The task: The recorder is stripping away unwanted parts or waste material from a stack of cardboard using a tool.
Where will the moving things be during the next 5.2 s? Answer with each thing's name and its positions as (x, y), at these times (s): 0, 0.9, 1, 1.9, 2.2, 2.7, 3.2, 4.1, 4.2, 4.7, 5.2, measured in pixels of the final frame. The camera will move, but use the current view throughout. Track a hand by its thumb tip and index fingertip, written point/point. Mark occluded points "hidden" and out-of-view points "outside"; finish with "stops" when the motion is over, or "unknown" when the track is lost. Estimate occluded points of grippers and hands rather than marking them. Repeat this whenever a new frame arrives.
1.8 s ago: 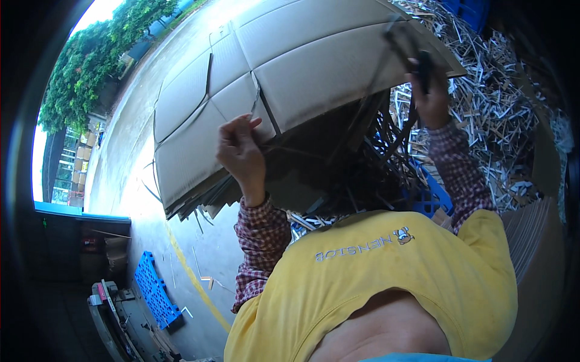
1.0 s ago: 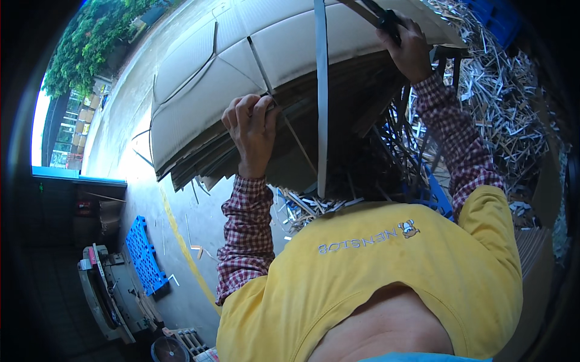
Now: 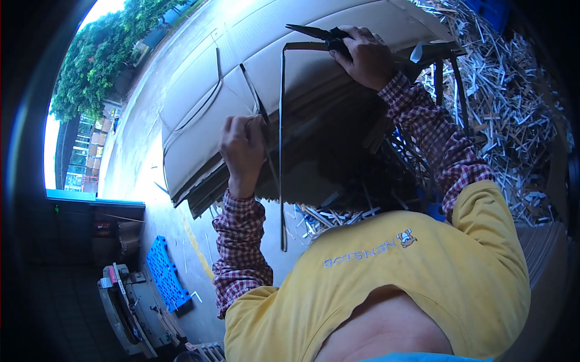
black needle-nose pliers: (331, 37) (337, 27) (334, 30) (296, 57) (298, 56) (302, 56) (313, 52) (319, 49) (311, 52) (314, 48) (315, 45)
long bent cardboard strip: (281, 122) (258, 114) (243, 111) (276, 151) (245, 166) (277, 173) (235, 160) (257, 144) (254, 141) (248, 125) (280, 171)
thin cardboard offcut strips: (262, 118) (208, 197) (201, 217) hidden hidden hidden hidden hidden hidden hidden hidden
short cardboard offcut strips: hidden hidden hidden (239, 143) (204, 218) hidden hidden hidden hidden hidden hidden
bunch of cardboard edge trimmings: hidden hidden hidden hidden hidden (211, 157) (168, 230) (189, 222) (166, 242) (163, 199) (211, 167)
left hand: (257, 122)/(252, 122) (177, 228)/(189, 232) (198, 238)/(206, 242) (234, 149)/(232, 146) (200, 257)/(199, 258) (214, 180)/(211, 183) (150, 259)/(153, 261) (192, 201)/(190, 199) (186, 232)/(185, 232) (197, 206)/(194, 207) (213, 212)/(210, 212)
right hand: (333, 52)/(344, 41) (336, 41)/(344, 30) (330, 37)/(340, 26) (308, 70)/(310, 56) (303, 70)/(305, 53) (307, 69)/(307, 52) (318, 75)/(321, 57) (318, 64)/(319, 47) (314, 65)/(314, 48) (315, 63)/(316, 45) (316, 62)/(317, 43)

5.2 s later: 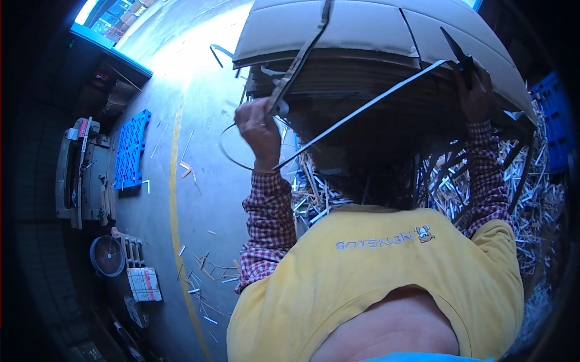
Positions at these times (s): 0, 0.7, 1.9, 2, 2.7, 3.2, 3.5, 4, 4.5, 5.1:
black needle-nose pliers: (464, 62) (454, 50) (350, 63) (349, 62) (345, 58) (379, 99) (376, 97) (391, 131) (388, 197) (405, 135)
long bent cardboard strip: (349, 117) (355, 95) hidden hidden hidden hidden hidden hidden hidden hidden
bunch of cardboard edge trimmings: (299, 62) (276, 38) hidden hidden hidden hidden hidden hidden hidden hidden
long wide cardboard strip: hidden hidden (452, 82) (452, 81) (454, 82) (420, 112) (413, 104) (460, 94) stops
left hand: (264, 105)/(258, 102) (302, 84)/(287, 70) (278, 83)/(271, 65) (278, 80)/(271, 62) (282, 70)/(280, 56) (295, 129)/(292, 126) (270, 124)/(266, 119) (299, 95)/(297, 72) (272, 77)/(247, 60) (242, 166)/(240, 164)
right hand: (456, 71)/(465, 61) (442, 58)/(454, 50) (357, 78)/(360, 66) (356, 77)/(360, 65) (355, 71)/(360, 60) (380, 110)/(377, 122) (373, 94)/(370, 111) (384, 139)/(384, 147) (390, 208)/(388, 205) (403, 151)/(400, 148)

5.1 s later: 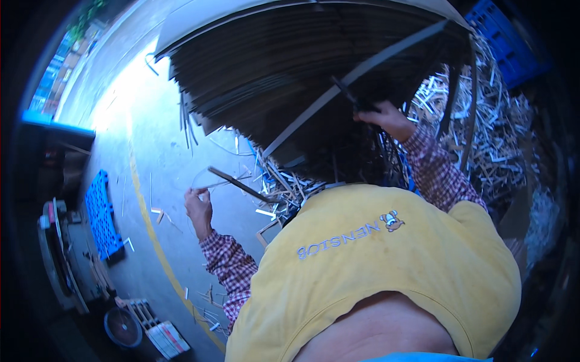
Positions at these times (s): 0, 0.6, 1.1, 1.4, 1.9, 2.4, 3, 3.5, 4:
black needle-nose pliers: (355, 100) (360, 92) (363, 88) (356, 77) (346, 74) (355, 82) (338, 89) (390, 145) (380, 188)
brown cardboard slot scrap: hidden hidden hidden hidden hidden hidden (331, 70) (361, 94) hidden
left hand: (207, 191)/(204, 189) (279, 47)/(270, 28) (278, 62)/(272, 40) (275, 61)/(270, 52) (273, 59)/(269, 50) (273, 60)/(266, 46) (296, 23)/(287, 2) (288, 25)/(279, 4) (295, 17)/outside
right hand: (359, 117)/(355, 115) (354, 99)/(351, 104) (361, 96)/(358, 106) (353, 84)/(352, 93) (338, 85)/(335, 88) (347, 92)/(347, 99) (337, 102)/(340, 95) (380, 146)/(385, 129) (381, 174)/(382, 163)

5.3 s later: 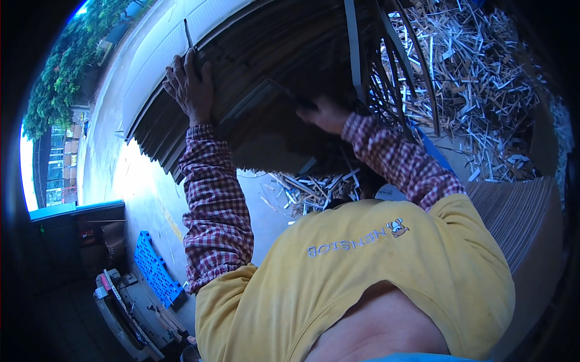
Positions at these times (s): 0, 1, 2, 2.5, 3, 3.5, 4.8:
black needle-nose pliers: (301, 101) (313, 143) (295, 97) (287, 96) (280, 100) hidden (286, 103)
left hand: (210, 63)/(191, 52) (198, 71)/(184, 58) (222, 114)/(203, 97) (220, 113)/(202, 98) (215, 113)/(199, 100) (212, 112)/(197, 99) (208, 109)/(192, 97)
right hand: (301, 116)/(308, 118) (317, 159)/(321, 153) (293, 108)/(303, 113) (283, 105)/(287, 112) (278, 114)/(286, 121) (363, 185)/(366, 179) (283, 111)/(292, 116)

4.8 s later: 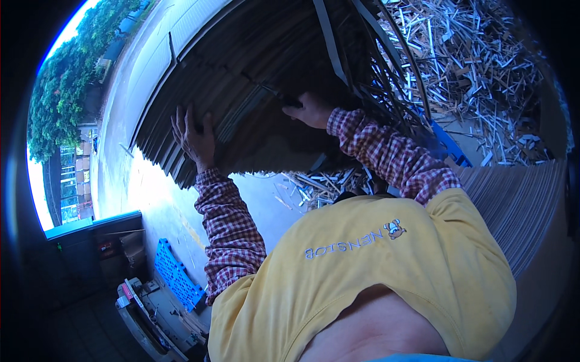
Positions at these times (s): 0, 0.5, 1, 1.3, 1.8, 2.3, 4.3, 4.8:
black needle-nose pliers: (285, 99) (382, 143) (288, 96) (278, 94) (277, 95) (272, 92) (284, 92) (362, 128)
right hand: (282, 107)/(292, 111) (389, 150)/(390, 141) (289, 108)/(301, 115) (277, 103)/(285, 111) (278, 102)/(286, 111) (270, 101)/(274, 108) (287, 104)/(294, 107) (366, 136)/(364, 126)

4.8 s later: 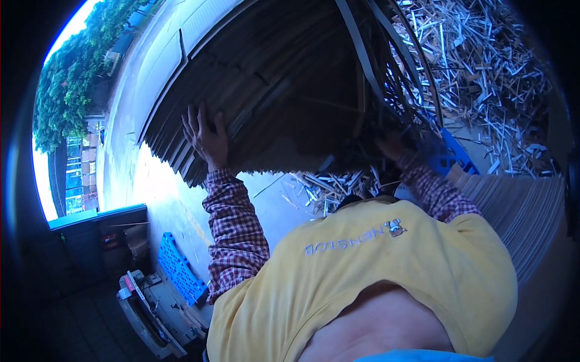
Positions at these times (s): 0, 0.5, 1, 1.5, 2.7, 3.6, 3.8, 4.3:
black needle-nose pliers: (372, 134) (303, 105) (300, 100) (298, 97) (314, 103) (292, 95) (302, 110) (313, 109)
right hand: (375, 142)/(373, 132) (304, 119)/(314, 122) (381, 145)/(382, 138) (299, 107)/(311, 104) (313, 118)/(321, 117) (291, 105)/(299, 101) (299, 124)/(306, 124) (308, 123)/(312, 121)

